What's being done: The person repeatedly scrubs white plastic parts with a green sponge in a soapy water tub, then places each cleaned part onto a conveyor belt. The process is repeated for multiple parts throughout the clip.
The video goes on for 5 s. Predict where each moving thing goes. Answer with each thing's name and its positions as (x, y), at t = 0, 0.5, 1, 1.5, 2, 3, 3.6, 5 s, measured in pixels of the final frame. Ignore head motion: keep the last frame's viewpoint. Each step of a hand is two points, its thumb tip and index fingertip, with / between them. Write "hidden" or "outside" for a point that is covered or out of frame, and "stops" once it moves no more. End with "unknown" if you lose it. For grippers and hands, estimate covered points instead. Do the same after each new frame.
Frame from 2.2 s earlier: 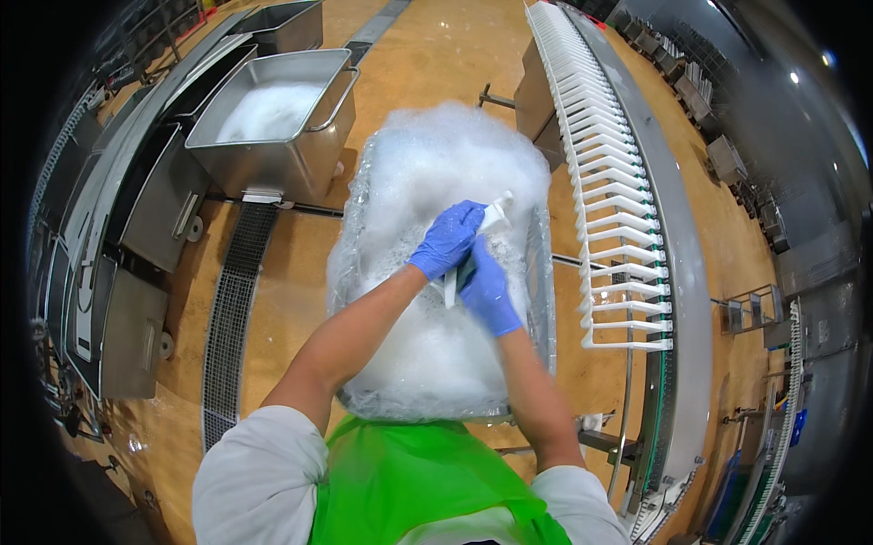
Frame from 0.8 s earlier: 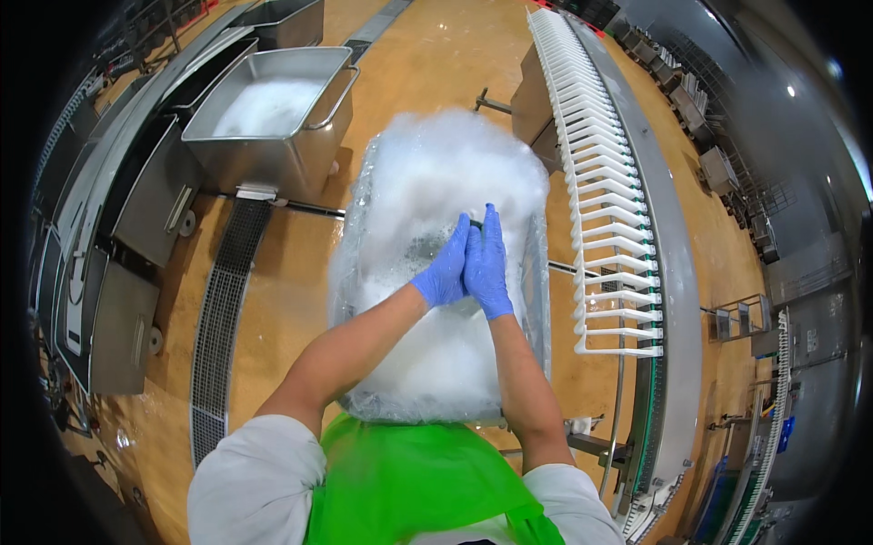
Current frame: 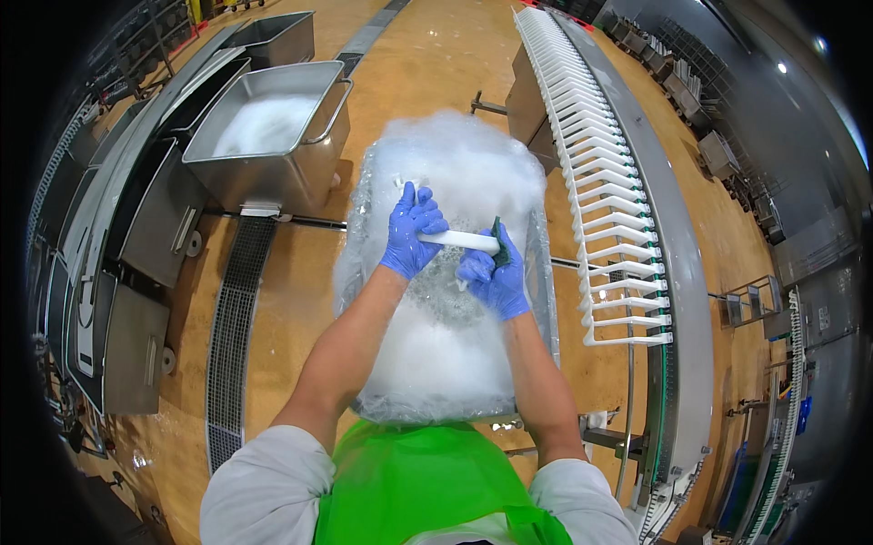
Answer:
white angled plastic hook: (439, 236) (436, 235) (421, 231) (439, 254) (466, 263) (464, 251) (457, 254) (455, 272)
green sponge: (499, 244) (472, 253) (462, 267) (432, 277) (483, 268) (490, 258) (492, 254) (507, 236)
left hand: (407, 183)/(420, 196) (413, 200)/(422, 206) (403, 182)/(411, 196) (449, 191)/(451, 220) (477, 258)/(466, 261) (471, 257)/(477, 254) (471, 242)/(469, 257) (493, 255)/(490, 257)
right hand: (499, 223)/(486, 236) (470, 242)/(469, 233) (461, 262)/(464, 265) (450, 255)/(434, 260) (487, 261)/(481, 261) (493, 234)/(480, 240) (492, 249)/(493, 251) (503, 231)/(500, 227)

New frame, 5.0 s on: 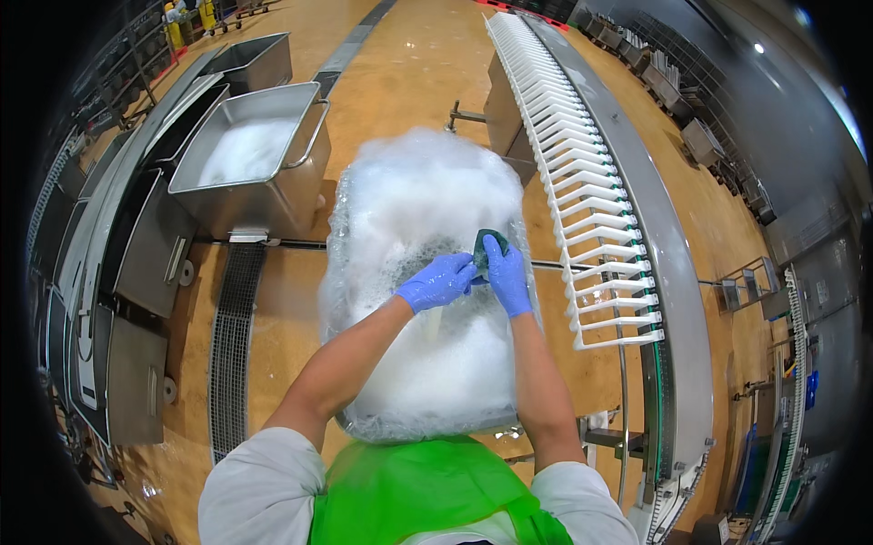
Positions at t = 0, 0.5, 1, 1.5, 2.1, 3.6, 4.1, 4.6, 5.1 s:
white angled plastic hook: (439, 289) (440, 288) (416, 272) hidden hidden (439, 278) (437, 272) stops
green sponge: (488, 248) (478, 253) (473, 269) (479, 261) (481, 254) (491, 260) (472, 267) (462, 261) (481, 258)
left hand: (475, 269)/(473, 270) (464, 282)/(456, 277) (457, 277)/(455, 274) (438, 285)/(437, 279) (470, 283)/(460, 283) (465, 276)/(467, 281) (455, 272)/(447, 270) (451, 264)/(442, 260) (463, 270)/(456, 264)
right hand: (484, 243)/(482, 240) (472, 251)/(475, 257) (470, 251)/(470, 251) (475, 271)/(477, 263) (476, 250)/(475, 249) (488, 248)/(472, 248) (476, 259)/(474, 255) (466, 264)/(462, 248) (472, 252)/(475, 238)

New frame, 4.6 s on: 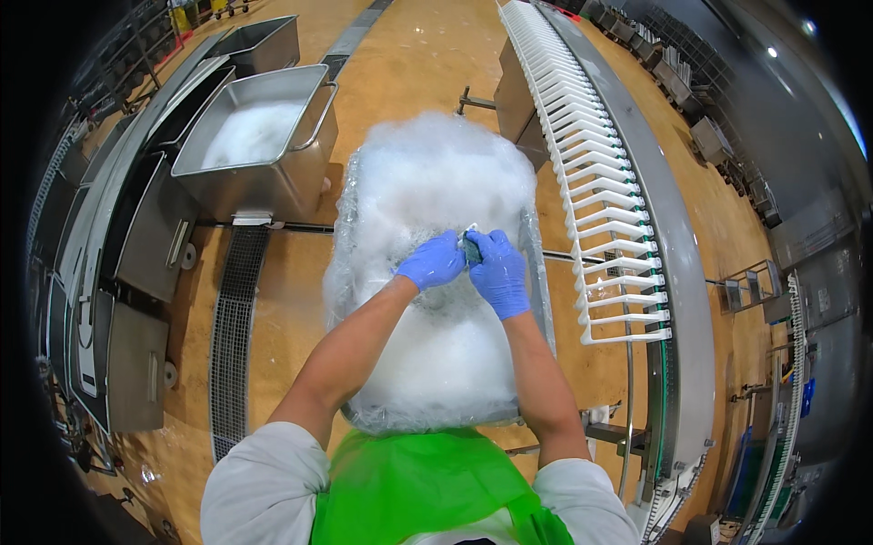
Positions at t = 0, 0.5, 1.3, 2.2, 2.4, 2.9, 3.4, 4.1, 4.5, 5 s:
white angled plastic hook: (445, 253) (443, 255) (440, 259) (450, 258) (452, 257) (478, 284) (463, 279) (455, 269) (446, 247) (448, 257)
green sponge: (471, 249) (490, 247) (502, 245) (492, 257) (489, 260) (503, 241) (493, 249) (505, 234) stops
left hand: (459, 252)/(449, 248) (471, 259)/(464, 253) (464, 259)/(464, 264) (441, 260)/(437, 249) (478, 238)/(483, 251) (495, 256)/(487, 262) (481, 249)/(474, 263) (475, 236)/(475, 247) (468, 216)/(477, 239) (478, 226)/(473, 255)
right hand: (475, 253)/(471, 236) (481, 241)/(485, 226) (496, 238)/(491, 229) (472, 290)/(479, 291) (487, 260)/(487, 260) (502, 237)/(509, 241) (492, 239)/(497, 246) (500, 240)/(502, 243) (500, 240)/(500, 232) (508, 229)/(513, 216)

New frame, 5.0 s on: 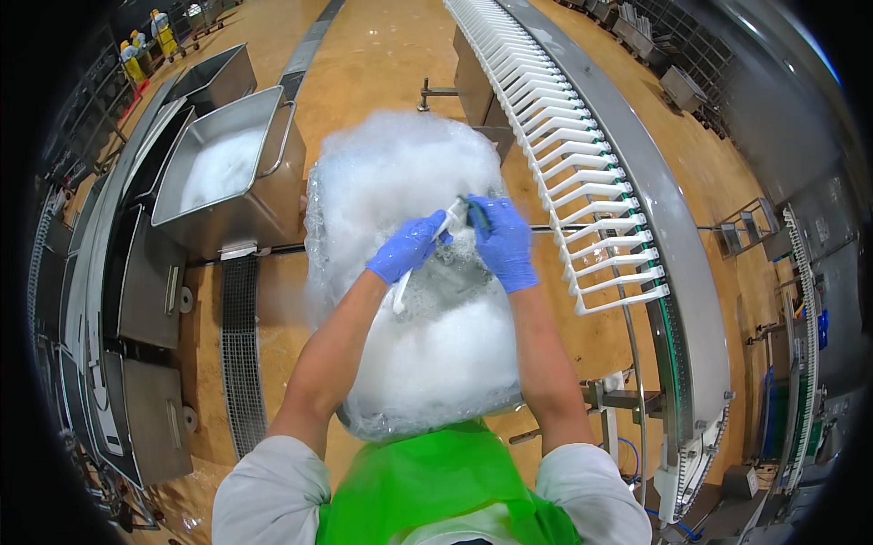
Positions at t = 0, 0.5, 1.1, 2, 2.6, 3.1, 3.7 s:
green sponge: (477, 215) (515, 207) (464, 229) (468, 232) (467, 231) (464, 233) (459, 235)
left hand: (445, 215)/(447, 245) (454, 223)/(453, 252) (444, 216)/(445, 247) (447, 229)/(445, 258) (448, 231)/(443, 261) (420, 252)/(407, 250) (446, 225)/(442, 230)
right hand: (478, 213)/(480, 198) (512, 202)/(507, 200) (469, 228)/(464, 214) (465, 234)/(459, 219) (467, 234)/(459, 216) (460, 276)/(454, 269) (453, 231)/(453, 239)

